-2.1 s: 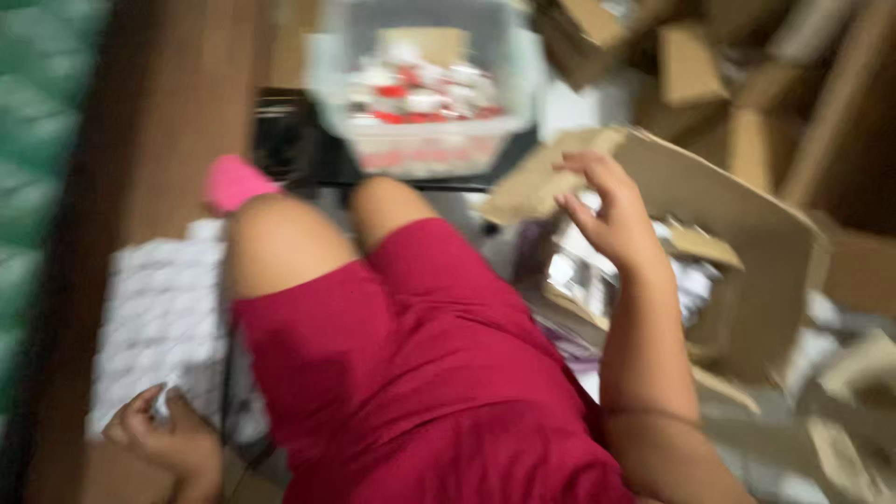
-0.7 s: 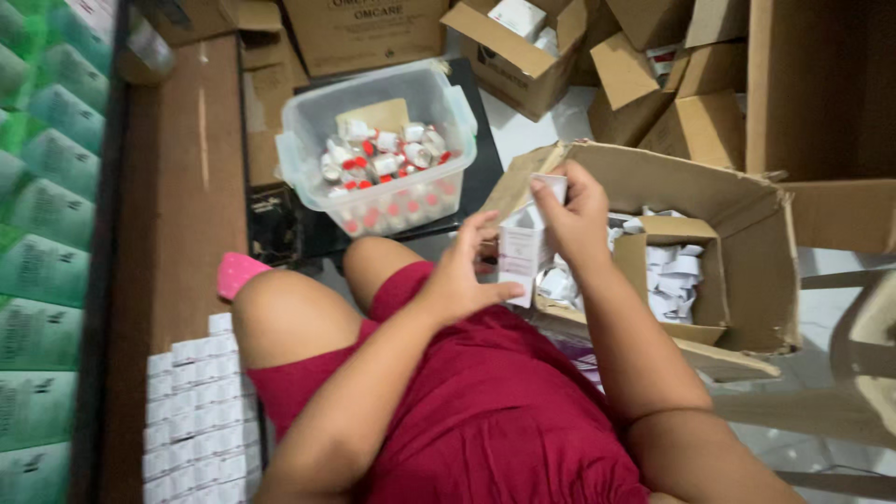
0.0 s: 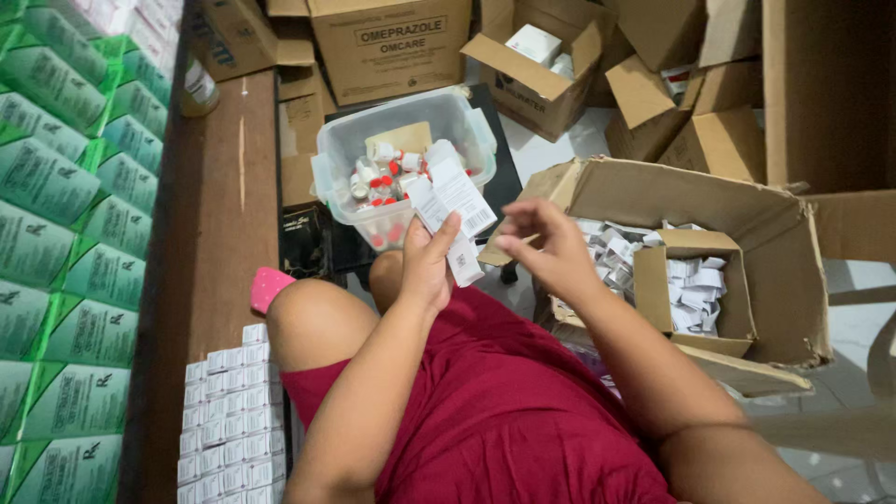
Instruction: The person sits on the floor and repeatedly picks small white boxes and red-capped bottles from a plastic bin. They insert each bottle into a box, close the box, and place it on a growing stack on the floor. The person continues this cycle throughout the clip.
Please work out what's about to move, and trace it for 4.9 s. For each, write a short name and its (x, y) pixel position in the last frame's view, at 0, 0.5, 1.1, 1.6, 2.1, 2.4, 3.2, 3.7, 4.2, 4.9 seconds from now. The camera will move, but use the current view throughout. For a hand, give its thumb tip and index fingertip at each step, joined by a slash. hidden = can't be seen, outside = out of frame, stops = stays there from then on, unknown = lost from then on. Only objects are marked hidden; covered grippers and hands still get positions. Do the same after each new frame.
small white medicine carton: (451, 210) (466, 216) (446, 209) (440, 215) (451, 210) (454, 209) (465, 213) (457, 210) (419, 208) (328, 228)
folded white paper leaflet: hidden hidden hidden hidden hidden hidden hidden hidden (730, 253) (472, 117)
left hand: (457, 215)/(454, 193) (462, 225)/(450, 188) (455, 219)/(444, 191) (431, 207)/(440, 193) (447, 213)/(456, 195) (461, 222)/(451, 198) (471, 228)/(440, 193) (473, 226)/(445, 192) (448, 219)/(401, 194) (343, 216)/(308, 209)
right hand: (503, 244)/(509, 222) (496, 241)/(498, 234) (478, 254)/(495, 232) (477, 262)/(484, 242) (487, 253)/(488, 244) (492, 249)/(493, 239) (682, 196)/(694, 201) (666, 291)/(673, 282) (735, 244)/(746, 238) (456, 131)/(463, 107)

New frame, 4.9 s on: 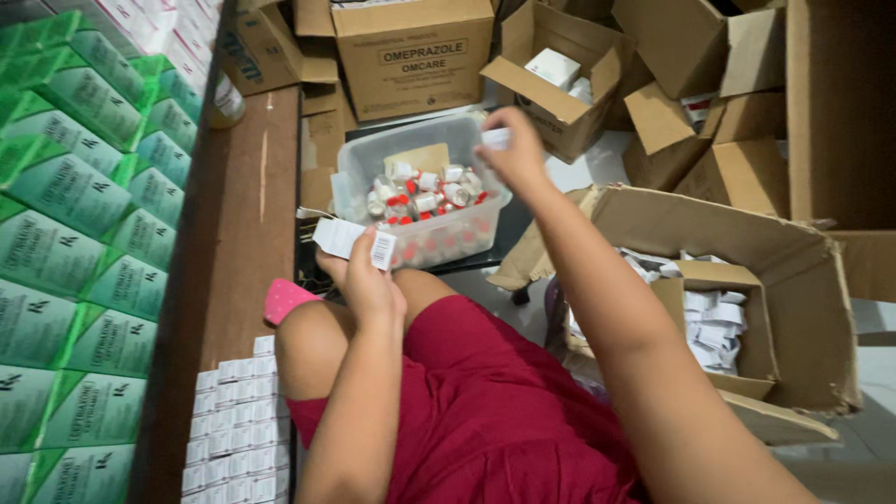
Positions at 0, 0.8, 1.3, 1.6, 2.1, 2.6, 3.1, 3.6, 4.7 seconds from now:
small white medicine carton: (353, 244) (356, 242) (365, 232) (405, 212) (455, 248) (442, 243) (447, 242) (461, 256) (464, 234)
folded white paper leaflet: (496, 139) hidden hidden (501, 205) (505, 262) (512, 223) (488, 219) (497, 230) hidden
red-capped glass vial: hidden hidden (435, 180) (471, 163) (487, 218) (482, 226) (473, 218) (464, 211) (506, 204)
left hand: (368, 233)/(335, 225) (373, 230)/(336, 226) (385, 226)/(340, 217) (399, 223)/(400, 180) (444, 279)/(470, 209) (422, 269)/(460, 207) (433, 269)/(459, 207) (455, 289)/(473, 208) (467, 238)/(473, 205)
right hand: (480, 152)/(486, 129) (462, 211)/(461, 194) (442, 178)/(441, 165) (500, 165)/(487, 151) (514, 217)/(483, 201) (528, 212)/(509, 170) (489, 240)/(490, 228) (483, 244)/(494, 217) (514, 220)/(511, 178)

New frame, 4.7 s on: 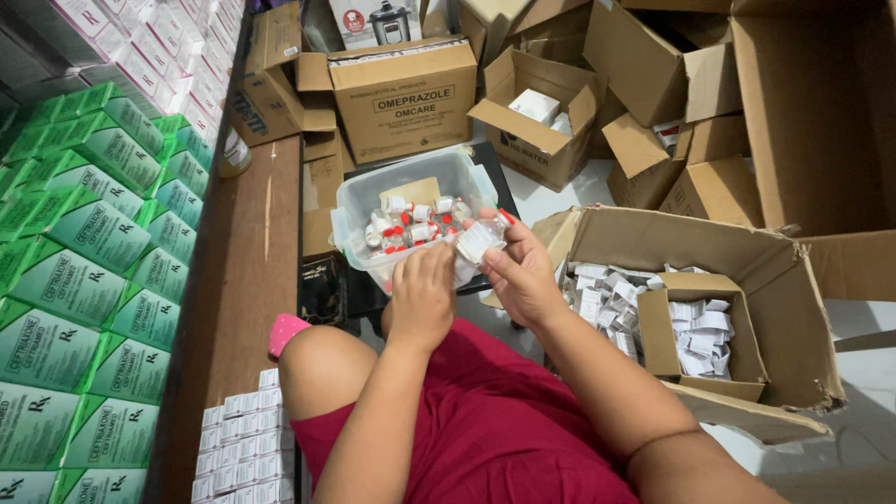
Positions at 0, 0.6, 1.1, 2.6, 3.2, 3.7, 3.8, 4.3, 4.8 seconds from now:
small white medicine carton: (445, 269) (443, 268) (446, 275) (430, 256) (405, 258) (420, 250) (419, 250) (423, 248) (435, 256)
red-capped glass vial: (482, 238) (471, 254) (474, 270) (426, 250) hidden hidden hidden hidden (429, 251)
left hand: (449, 272)/(452, 240) (448, 279)/(440, 236) (447, 285)/(447, 246) (452, 266)/(406, 237) (405, 251)/(395, 227) (414, 261)/(419, 227) (412, 263)/(418, 234) (429, 269)/(429, 232) (462, 272)/(416, 227)
right hand: (490, 252)/(485, 213) (466, 278)/(477, 238) (474, 294)/(483, 259) (481, 255)/(459, 247) (446, 307)/(459, 271) (449, 290)/(456, 274) (451, 288)/(453, 277) (460, 287)/(465, 278) (488, 275)/(484, 265)

